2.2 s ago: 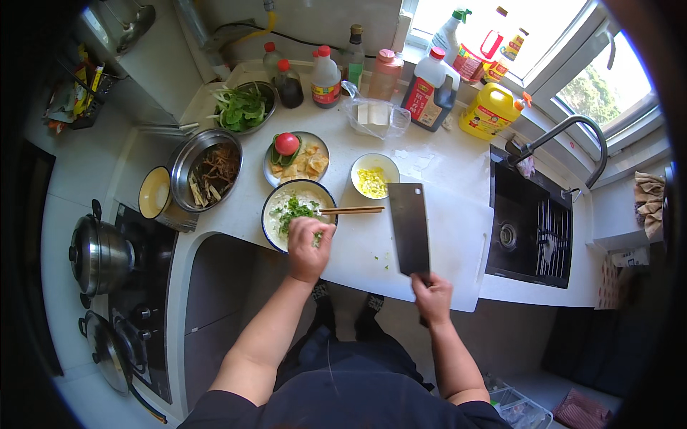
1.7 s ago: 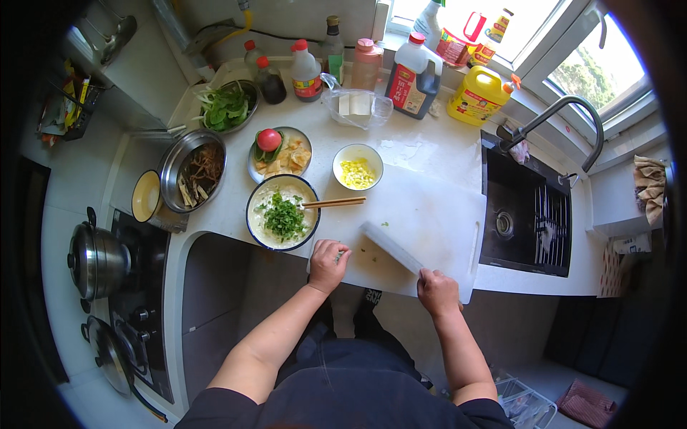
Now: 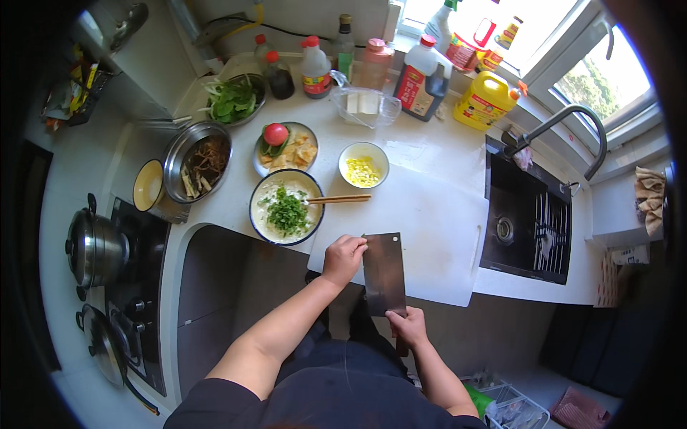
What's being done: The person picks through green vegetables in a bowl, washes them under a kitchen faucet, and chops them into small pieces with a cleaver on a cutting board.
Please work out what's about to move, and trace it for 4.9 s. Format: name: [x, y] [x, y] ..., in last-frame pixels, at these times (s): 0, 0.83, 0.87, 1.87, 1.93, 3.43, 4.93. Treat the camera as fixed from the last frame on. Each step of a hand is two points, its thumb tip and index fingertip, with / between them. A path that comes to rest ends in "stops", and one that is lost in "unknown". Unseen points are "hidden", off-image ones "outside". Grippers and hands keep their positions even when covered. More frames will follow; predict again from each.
cleaver with wooden handle: [385, 285] [416, 221] [415, 224] [389, 214] stops
chopped green vegetables: [287, 211] [286, 211] [287, 209] [260, 209] [259, 208] [197, 169] [197, 169]
left hand: [365, 247]/[364, 242] [264, 200]/[280, 197] [266, 199]/[282, 196] [258, 201]/[276, 195] [259, 200]/[277, 194] [245, 188]/[287, 193] [238, 189]/[294, 193]
right hand: [387, 311]/[390, 320] [400, 265]/[414, 243] [400, 263]/[414, 242] [295, 204]/[287, 191] [286, 209]/[280, 191] [266, 223]/[260, 212] [271, 209]/[271, 203]

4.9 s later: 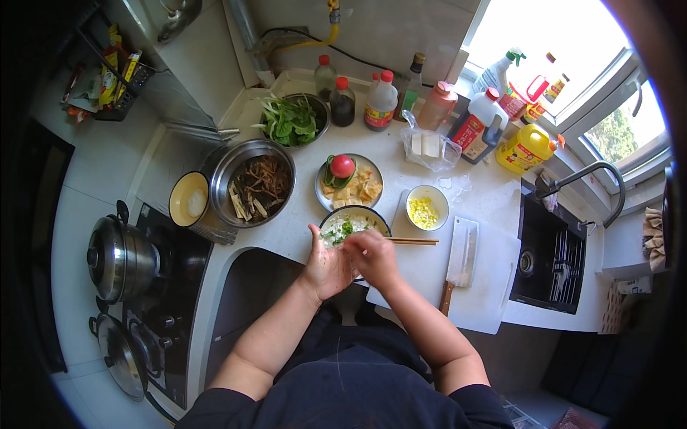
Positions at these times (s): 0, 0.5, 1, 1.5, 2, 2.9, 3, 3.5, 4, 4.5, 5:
left hand: [309, 224]/[367, 234] [308, 225]/[354, 234] [292, 220]/[345, 225] [286, 219]/[331, 219] [344, 240]/[345, 231] [309, 223]/[351, 227] [319, 225]/[348, 227] [355, 242]/[335, 210] [322, 227]/[319, 227] [302, 221]/[342, 224] [305, 227]/[345, 235]
right hand: [346, 249]/[347, 243] [359, 233]/[356, 224] [345, 248]/[347, 241] [349, 254]/[348, 247] [371, 235]/[367, 226] [359, 239]/[359, 233] [354, 243]/[356, 236] [364, 240]/[359, 233] [364, 253]/[364, 243] [358, 255]/[352, 246] [361, 260]/[352, 239]

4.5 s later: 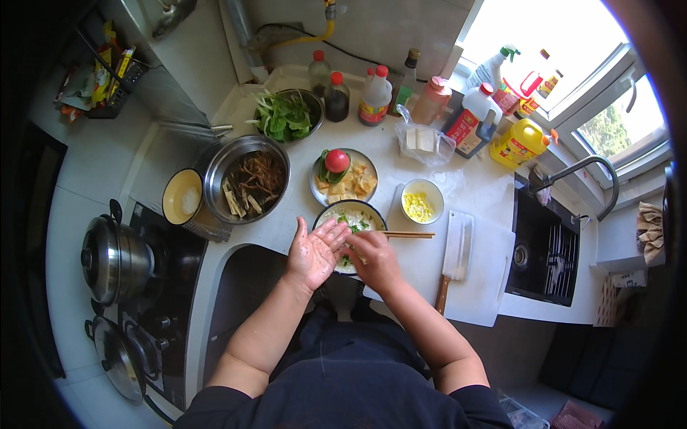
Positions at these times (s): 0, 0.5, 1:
right hand: [355, 250]/[349, 241] [358, 255]/[348, 233] [349, 271]/[334, 251]

